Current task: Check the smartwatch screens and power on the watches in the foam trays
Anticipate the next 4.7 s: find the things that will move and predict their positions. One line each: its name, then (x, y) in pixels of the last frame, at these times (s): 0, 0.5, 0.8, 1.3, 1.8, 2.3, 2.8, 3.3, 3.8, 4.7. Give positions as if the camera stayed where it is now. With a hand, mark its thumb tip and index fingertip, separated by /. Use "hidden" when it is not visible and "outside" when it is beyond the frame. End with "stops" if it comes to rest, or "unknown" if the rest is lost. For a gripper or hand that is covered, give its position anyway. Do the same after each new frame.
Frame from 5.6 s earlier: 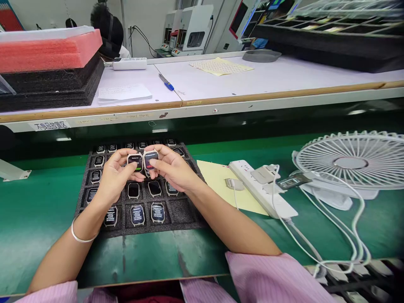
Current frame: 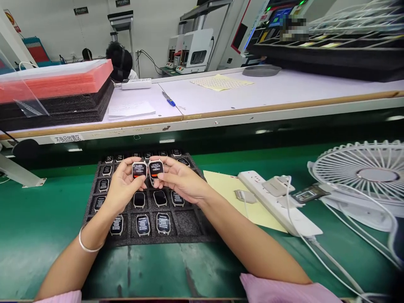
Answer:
silver smartwatch with lit screen: (140, 170) (144, 173) (144, 173) (141, 170) (124, 94) (119, 22) (136, 153) (138, 169) (140, 171) (138, 174)
silver smartwatch with lit screen: (156, 169) (161, 170) (160, 170) (157, 169) (149, 89) (168, 3) (158, 151) (154, 167) (155, 169) (154, 172)
left hand: (148, 177)/(139, 160) (147, 174)/(142, 162) (144, 176)/(142, 162) (142, 176)/(141, 160) (133, 107)/(121, 68) (143, 50)/outside (146, 163)/(136, 135) (146, 172)/(139, 159) (145, 173)/(139, 162) (136, 170)/(139, 164)
right hand: (156, 178)/(151, 160) (156, 174)/(154, 161) (157, 177)/(154, 162) (158, 167)/(152, 159) (151, 74)/(145, 73) (168, 28)/outside (161, 167)/(153, 139) (154, 171)/(149, 158) (152, 173)/(150, 162) (151, 163)/(149, 165)

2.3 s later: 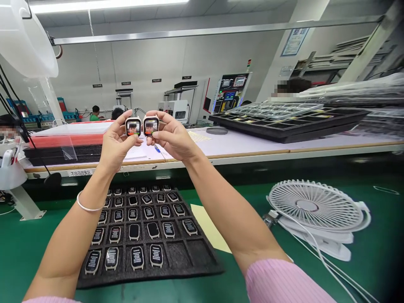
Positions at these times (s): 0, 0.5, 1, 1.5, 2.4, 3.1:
silver smartwatch with lit screen: (133, 127) (136, 183) (136, 197) (137, 199) stops
silver smartwatch with lit screen: (151, 126) (150, 182) (148, 195) (149, 198) (148, 202) (148, 198)
left hand: (142, 137)/(133, 111) (142, 190)/(136, 171) (142, 199)/(137, 189) (141, 200)/(137, 192) (134, 199)/(136, 195) (143, 205)/(137, 194)
right hand: (151, 135)/(147, 116) (152, 193)/(147, 174) (148, 198)/(145, 188) (146, 201)/(146, 192) (146, 194)/(145, 196) (147, 202)/(146, 192)

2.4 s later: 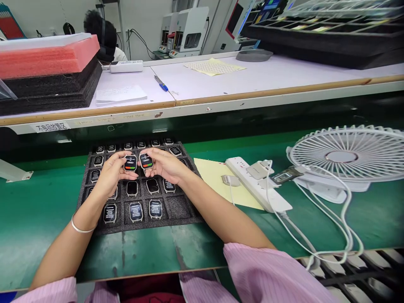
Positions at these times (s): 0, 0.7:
left hand: (128, 159)/(130, 154) (139, 167)/(131, 153)
right hand: (143, 151)/(141, 154) (145, 162)/(142, 150)

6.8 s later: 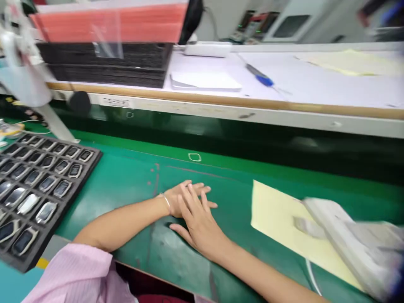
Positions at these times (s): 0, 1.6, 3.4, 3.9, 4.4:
right hand: (172, 221)/(174, 197) (179, 184)/(179, 172) unknown

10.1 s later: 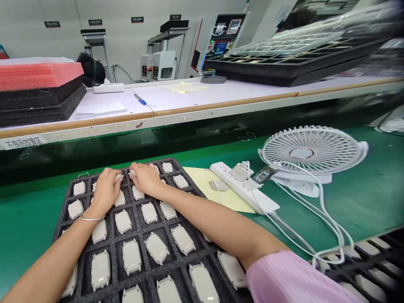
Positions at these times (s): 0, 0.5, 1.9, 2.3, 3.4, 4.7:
left hand: (120, 177)/(122, 173) (119, 173)/(117, 167) (83, 191)/(82, 184) (100, 185)/(106, 177) (113, 185)/(113, 180) (114, 187)/(115, 180)
right hand: (132, 174)/(130, 168) (130, 171)/(128, 161) (120, 184)/(120, 172) (121, 184)/(120, 172) (121, 186)/(121, 184) (125, 181)/(122, 183)

